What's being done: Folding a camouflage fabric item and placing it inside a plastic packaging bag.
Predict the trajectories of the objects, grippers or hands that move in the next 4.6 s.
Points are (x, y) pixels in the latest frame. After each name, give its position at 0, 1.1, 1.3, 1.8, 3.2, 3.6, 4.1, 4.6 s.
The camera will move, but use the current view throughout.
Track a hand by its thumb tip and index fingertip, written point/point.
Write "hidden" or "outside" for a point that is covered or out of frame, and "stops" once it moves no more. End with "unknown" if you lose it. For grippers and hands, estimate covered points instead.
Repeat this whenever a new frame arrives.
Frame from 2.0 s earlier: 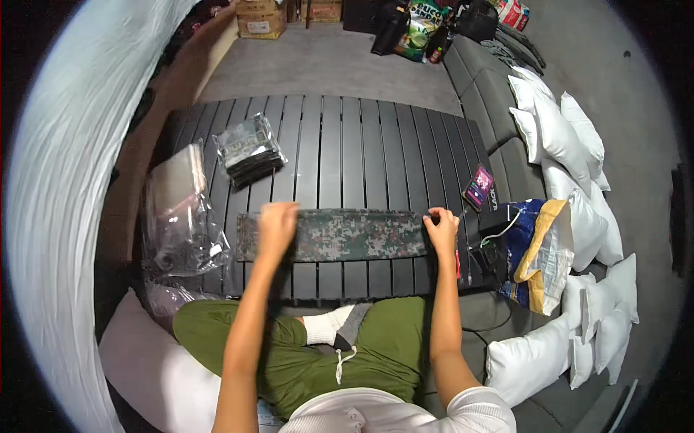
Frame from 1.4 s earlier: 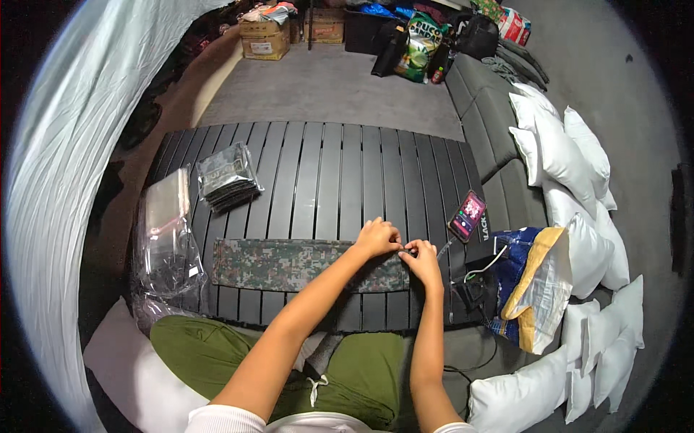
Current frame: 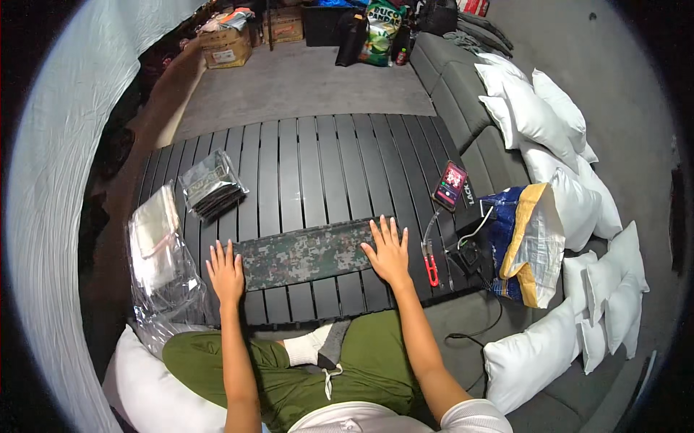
camouflage fabric with POLICE print: (308, 254) (307, 255) (273, 261) (269, 261) (258, 264) (294, 253) (335, 277) (336, 278)
left hand: (238, 257)/(228, 241) (268, 257)/(257, 242) (299, 256)/(316, 253) (235, 264)/(232, 264) (315, 283)/(298, 262) (317, 298)/(317, 275) (338, 334)/(343, 309) (323, 323)/(336, 303)
right hand: (364, 245)/(374, 221) (382, 236)/(389, 229) (309, 281)/(316, 254) (309, 339)/(300, 320) (296, 241)/(297, 226) (344, 264)/(343, 251) (363, 325)/(359, 316) (369, 323)/(362, 316)

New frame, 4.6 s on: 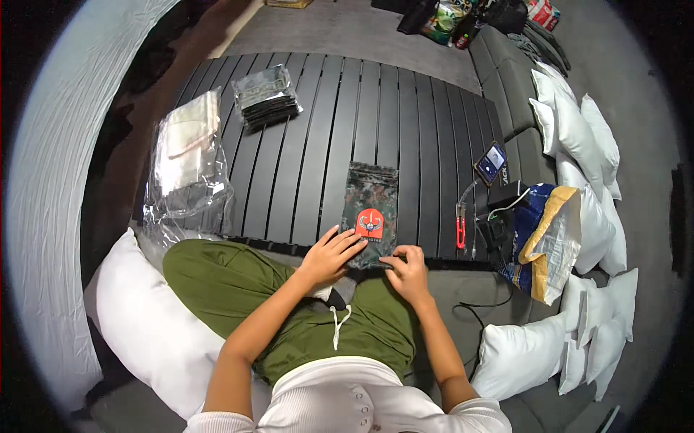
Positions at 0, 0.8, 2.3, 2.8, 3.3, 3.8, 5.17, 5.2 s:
camouflage fabric with POLICE print: (370, 214) (370, 196) (369, 194) (371, 192) (376, 192) stops
left hand: (342, 258)/(364, 239) (356, 174)/(344, 188) (364, 193)/(364, 172) (351, 221)/(365, 197) (355, 201)/(358, 185) (355, 188)/(349, 167) (294, 214)/(289, 203) (278, 212)/(274, 201)
right hand: (390, 269)/(386, 258) (391, 181)/(392, 181) (373, 191)/(380, 171) (385, 230)/(383, 203) (399, 204)/(401, 198) (404, 186)/(408, 181) (370, 232)/(375, 220) (371, 232)/(375, 220)

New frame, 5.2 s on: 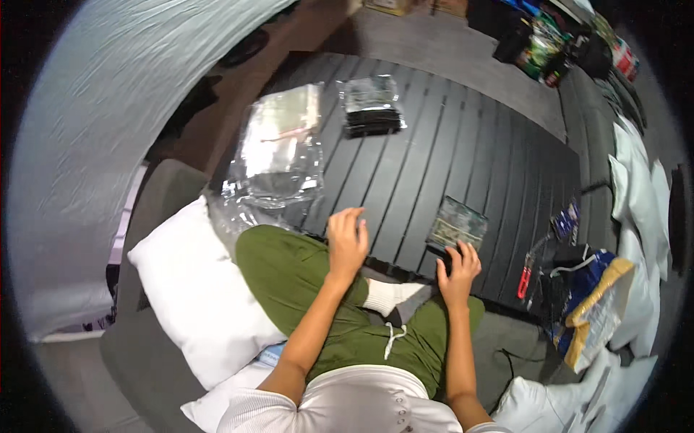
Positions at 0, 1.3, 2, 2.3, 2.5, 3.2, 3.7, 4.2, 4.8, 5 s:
clear plastic packaging bag: hidden hidden hidden (292, 117) (288, 120) (358, 234) (422, 271) (431, 291) (441, 300) (421, 291)
left hand: (362, 223)/(361, 211) (292, 146)/(287, 135) (290, 144)/(281, 134) (298, 146)/(293, 135) (294, 146)/(292, 143) (338, 213)/(355, 211) (402, 263)/(400, 242) (426, 287)/(426, 272) (420, 273)/(421, 253) (408, 262)/(405, 238)
right hand: (442, 261)/(450, 250) (360, 251)/(354, 238) (314, 202)/(314, 188) (314, 204)/(312, 191) (313, 202)/(313, 190) (404, 216)/(389, 197) (460, 265)/(474, 235) (430, 288)/(447, 271) (440, 292)/(442, 283) (431, 288)/(428, 272)

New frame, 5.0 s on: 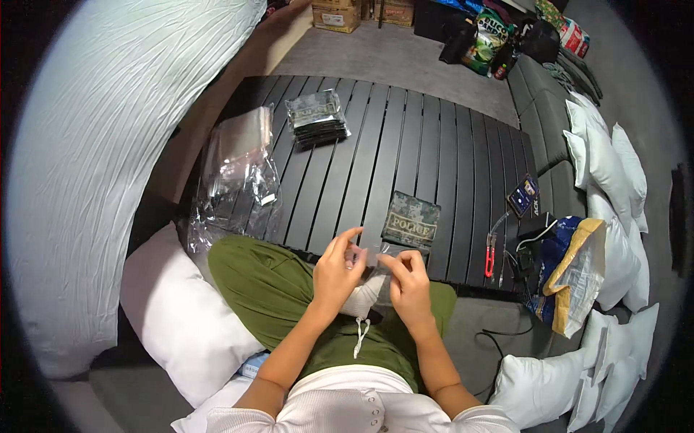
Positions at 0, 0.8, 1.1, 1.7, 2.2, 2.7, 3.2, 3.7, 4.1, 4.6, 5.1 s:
camouflage fabric with POLICE print: (411, 222) (411, 222) (411, 222) (411, 222) (411, 222) (411, 222) (411, 222) (411, 222) (411, 222) (411, 222) (415, 208)
clear plastic packaging bag: (382, 279) (421, 303) (420, 307) (403, 298) (411, 254) (387, 276) (365, 248) (357, 248) (350, 229) (352, 208) (354, 192)
left hand: (364, 253)/(359, 231) (423, 280)/(430, 267) (424, 279)/(424, 274) (455, 305)/(456, 297) (427, 318)/(431, 296) (351, 246)/(361, 234) (364, 281)/(369, 243) (355, 284)/(364, 276) (348, 261)/(356, 250) (348, 235)/(360, 218) (351, 222)/(365, 205)
right hand: (392, 275)/(385, 259) (427, 313)/(418, 299) (426, 311)/(418, 297) (409, 337)/(400, 303) (390, 302)/(383, 261) (361, 312)/(355, 263) (349, 290)/(338, 251) (342, 277)/(334, 246) (347, 284)/(345, 262) (415, 246)/(408, 245) (419, 214)/(412, 223)

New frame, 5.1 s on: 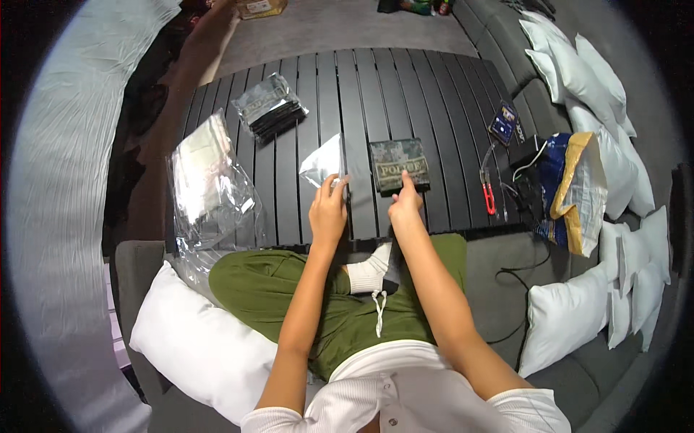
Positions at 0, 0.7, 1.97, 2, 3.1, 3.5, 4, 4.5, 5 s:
camouflage fabric with POLICE print: (398, 166) (423, 204) (417, 227) (416, 228) (400, 218) (391, 217) (387, 215) (376, 233) (371, 233)
clear plastic packaging bag: (331, 169) (344, 173) (371, 189) (370, 190) (372, 200) (382, 210) (388, 212) (383, 226) (382, 231)
left hand: (337, 200)/(346, 179) (353, 205)/(362, 183) (376, 220)/(401, 192) (376, 220)/(401, 192) (386, 235)/(395, 205) (391, 247)/(405, 216) (410, 256)/(422, 225) (339, 238)/(343, 208) (354, 230)/(360, 212)
right hand: (404, 170)/(399, 181) (441, 211)/(434, 201) (422, 233)/(408, 221) (423, 233)/(408, 221) (411, 229)/(400, 213) (403, 231)/(394, 219) (417, 220)/(402, 217) (398, 249)/(390, 222) (382, 252)/(381, 222)

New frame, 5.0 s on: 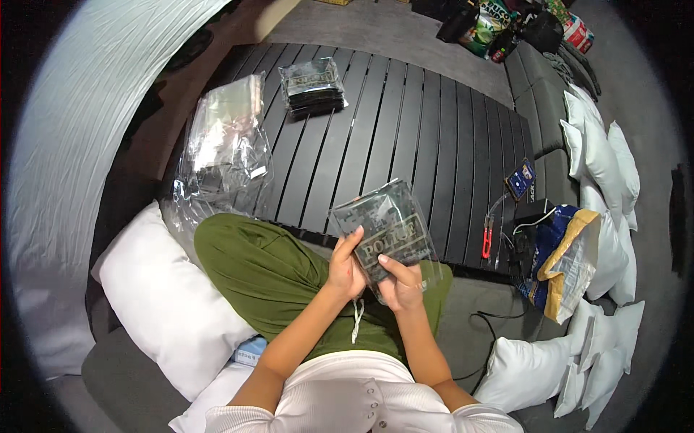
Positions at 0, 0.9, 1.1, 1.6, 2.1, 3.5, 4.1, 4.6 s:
camouflage fabric with POLICE print: (385, 236) (375, 241) (388, 258) (397, 274) (397, 240) stops
clear plastic packaging bag: (386, 239) (376, 249) (389, 265) (399, 268) (398, 235) stops
left hand: (360, 230)/(369, 215) (339, 231)/(366, 230) (356, 236)/(385, 241) (373, 265)/(384, 248) (385, 212)/(390, 209) (377, 196)/(380, 196) stops
right hand: (381, 260)/(387, 231) (446, 273)/(469, 239) (426, 283)/(427, 267) (428, 263)/(426, 245) (424, 217)/(419, 216) (391, 187)/(393, 186) (384, 197)/(389, 195) (391, 190)/(395, 190)

